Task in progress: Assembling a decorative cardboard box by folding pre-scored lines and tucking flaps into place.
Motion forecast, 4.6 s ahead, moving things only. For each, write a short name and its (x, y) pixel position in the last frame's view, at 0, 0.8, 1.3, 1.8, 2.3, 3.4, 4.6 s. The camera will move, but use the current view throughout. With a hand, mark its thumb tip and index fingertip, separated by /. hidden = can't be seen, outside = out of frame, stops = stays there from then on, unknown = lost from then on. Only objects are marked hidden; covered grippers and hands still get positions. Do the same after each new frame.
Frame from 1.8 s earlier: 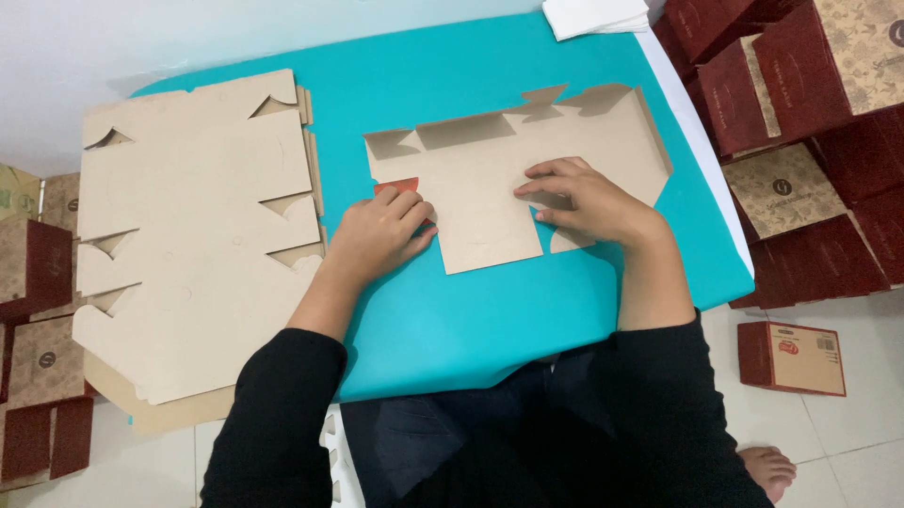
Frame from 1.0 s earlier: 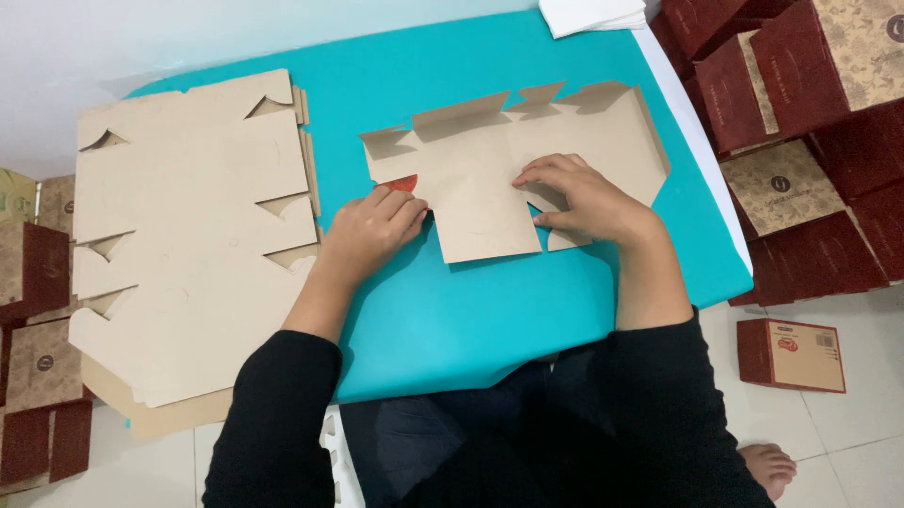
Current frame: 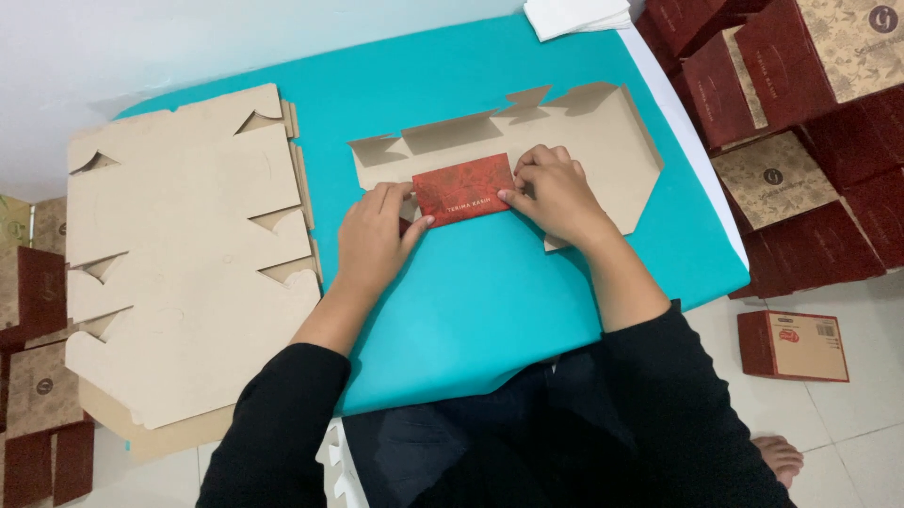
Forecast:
left hand: (430, 220)/(412, 189) (426, 226)/(435, 209) (435, 230)/(441, 209) (514, 213)/(507, 190) (512, 201)/(501, 204) (537, 231)/(519, 200) (562, 191)/(561, 190)
right hand: (506, 196)/(520, 199) (461, 224)/(460, 221) (558, 214)/(540, 205) (600, 204)/(589, 186) (587, 213)/(573, 196) (595, 200)/(578, 191) (647, 189)/(642, 177)

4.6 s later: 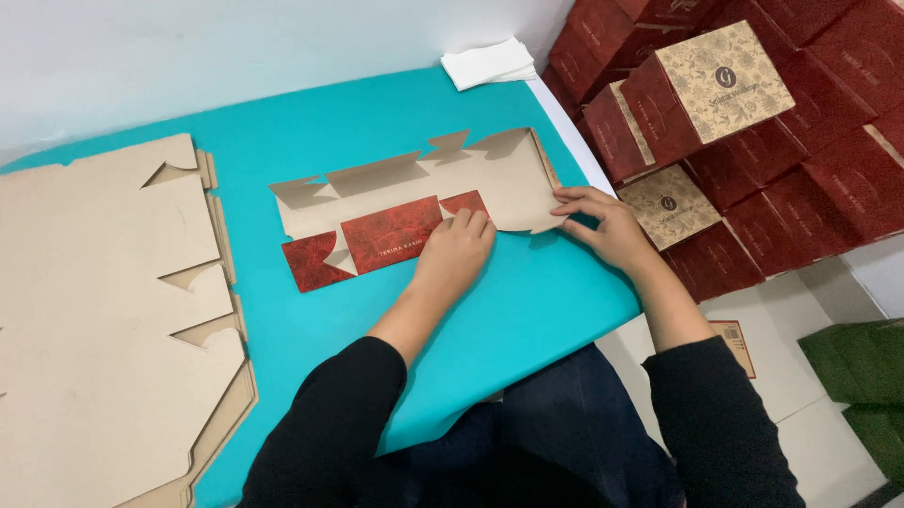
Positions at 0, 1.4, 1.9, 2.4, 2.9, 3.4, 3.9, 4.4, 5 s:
red and tan decorative cardboard box: (421, 200) (424, 204) (424, 209) (406, 214) (428, 213) (432, 213) (428, 214) (419, 206) (412, 198)
left hand: (484, 232)/(483, 230) (518, 259)/(506, 222) (232, 213)/(212, 199) (307, 277)/(282, 268) (360, 238)/(347, 229) (359, 234)/(344, 228) (359, 235)/(345, 227) (357, 243)/(360, 237) (368, 246)/(359, 242)
right hand: (559, 226)/(554, 215) (528, 246)/(523, 215) (528, 253)/(525, 217) (417, 246)/(394, 207) (398, 247)/(396, 242) (400, 243)/(393, 240) (395, 247)/(392, 242) (399, 233)/(394, 235) (404, 230)/(397, 212)

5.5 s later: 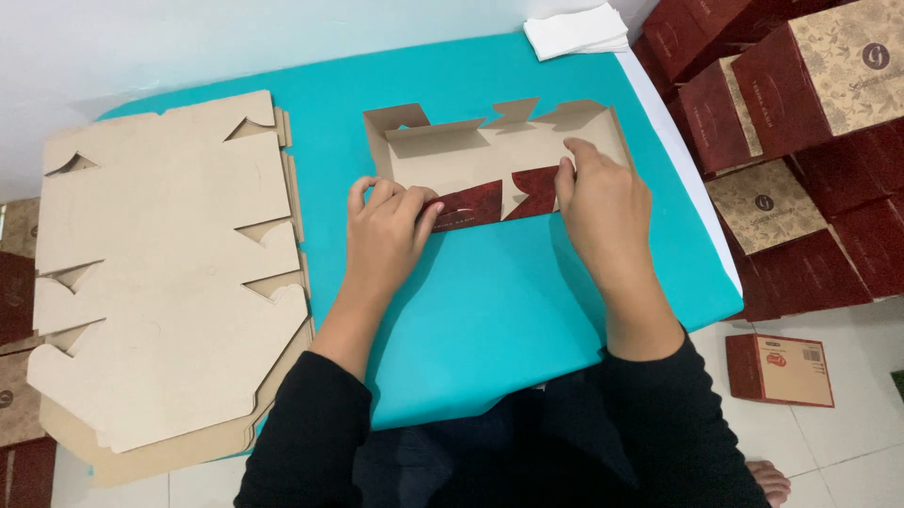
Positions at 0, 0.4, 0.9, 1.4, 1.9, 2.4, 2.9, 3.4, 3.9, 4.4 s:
red and tan decorative cardboard box: (497, 164) (497, 155) (484, 138) (475, 136) (467, 138) (459, 140) (454, 145) (454, 145) (451, 148) (445, 134)
left hand: (437, 199)/(431, 198) (435, 200)/(427, 198) (432, 198)/(426, 196) (423, 191)/(414, 190) (436, 201)/(430, 198) (439, 205)/(433, 204) (442, 209)/(435, 209) (448, 211)/(441, 208) (369, 172)/(348, 135) (448, 218)/(438, 185)
right hand: (567, 164)/(569, 146) (548, 171)/(546, 168) (505, 174)/(500, 170) (500, 177)/(497, 169) (492, 173)/(480, 171) (485, 189)/(467, 187) (476, 198)/(459, 196) (473, 206)/(456, 203) (498, 184)/(483, 184) (515, 182)/(505, 177)

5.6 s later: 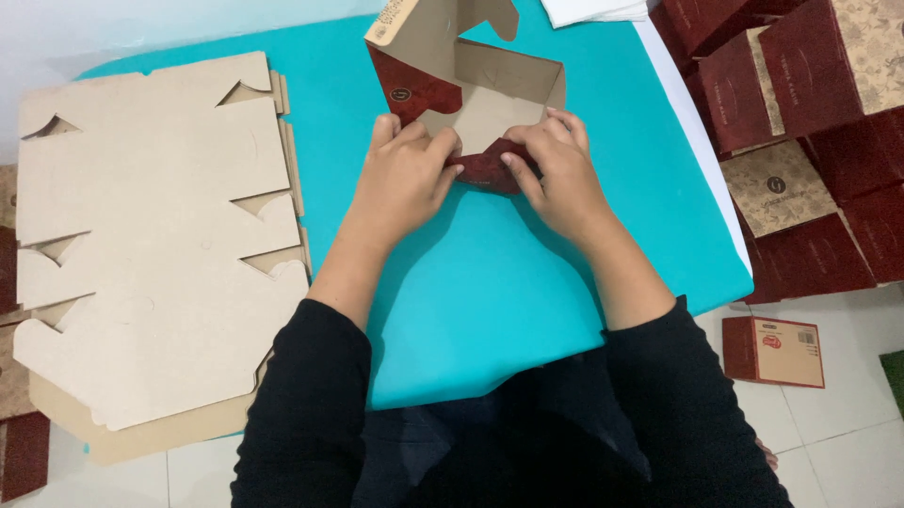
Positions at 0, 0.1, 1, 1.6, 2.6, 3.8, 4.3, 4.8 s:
left hand: (453, 168)/(442, 153) (459, 168)/(449, 156) (454, 169)/(454, 145) (450, 182)/(448, 131) (459, 156)/(453, 136) (458, 141)/(463, 142) (477, 152)/(476, 148) (467, 174)/(479, 149)
right hand: (506, 156)/(507, 143) (501, 159)/(503, 145) (497, 160)/(490, 143) (496, 164)/(479, 148) (495, 166)/(482, 156) (490, 171)/(487, 168) (489, 169)/(484, 164) (487, 178)/(495, 160)

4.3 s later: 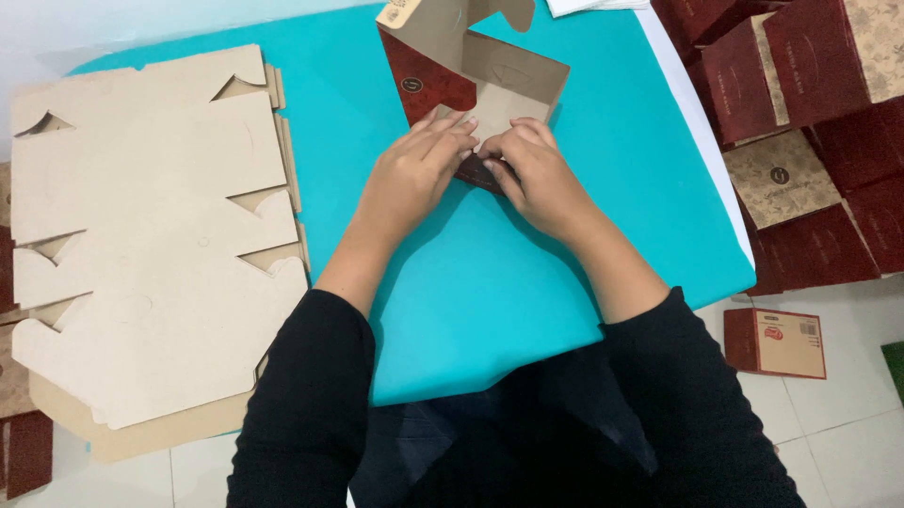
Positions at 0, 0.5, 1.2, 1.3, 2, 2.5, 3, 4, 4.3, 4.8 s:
red and tan decorative cardboard box: (475, 96) (480, 97) (471, 88) (476, 86) (478, 63) (479, 60) (479, 66) (469, 87) stops
white paper napkin: hidden hidden hidden hidden outside outside outside (470, 127) (467, 137) (478, 141)
left hand: (477, 144)/(476, 139) (468, 166)/(479, 141) (488, 200)/(449, 151) (472, 183)/(439, 153) (466, 168)/(450, 144) (470, 167)/(453, 144) (473, 174)/(456, 145) (423, 144)/(379, 83) (425, 143)/(380, 82) (415, 140)/(385, 80)
right hand: (489, 162)/(485, 156) (488, 170)/(496, 152) (510, 146)/(508, 129) (581, 93)/(572, 85) outside outside outside (501, 103)/(489, 96) (497, 115)/(498, 117) (548, 39)/outside

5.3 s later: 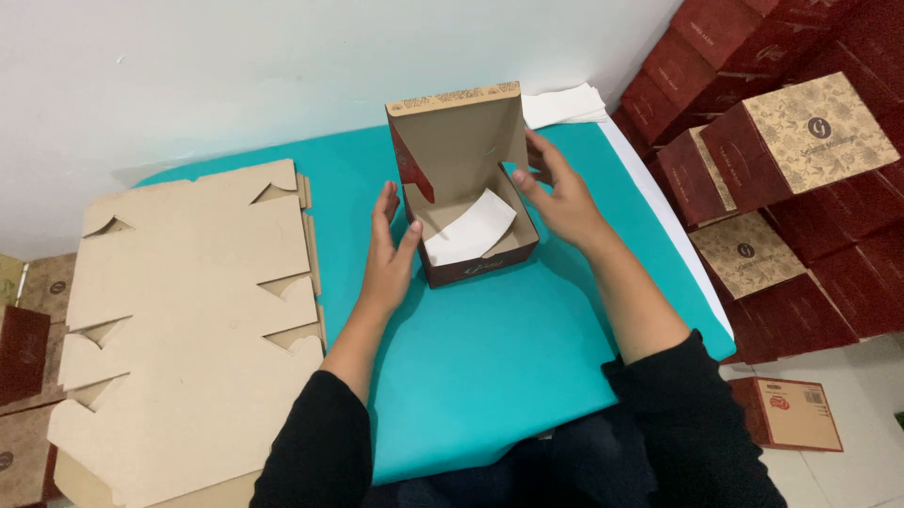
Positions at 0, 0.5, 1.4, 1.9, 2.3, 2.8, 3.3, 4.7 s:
left hand: (417, 220)/(388, 182) (417, 192)/(395, 149) (429, 201)/(399, 157) (426, 201)/(398, 157) (425, 202)/(398, 158) (427, 205)/(399, 159) (424, 210)/(400, 165) (409, 217)/(405, 165)
right hand: (514, 175)/(528, 131) (525, 173)/(526, 130) (525, 183)/(520, 140) (531, 191)/(520, 148) (532, 196)/(519, 151) (534, 198)/(517, 151) (533, 197)/(520, 152) (525, 191)/(517, 146)

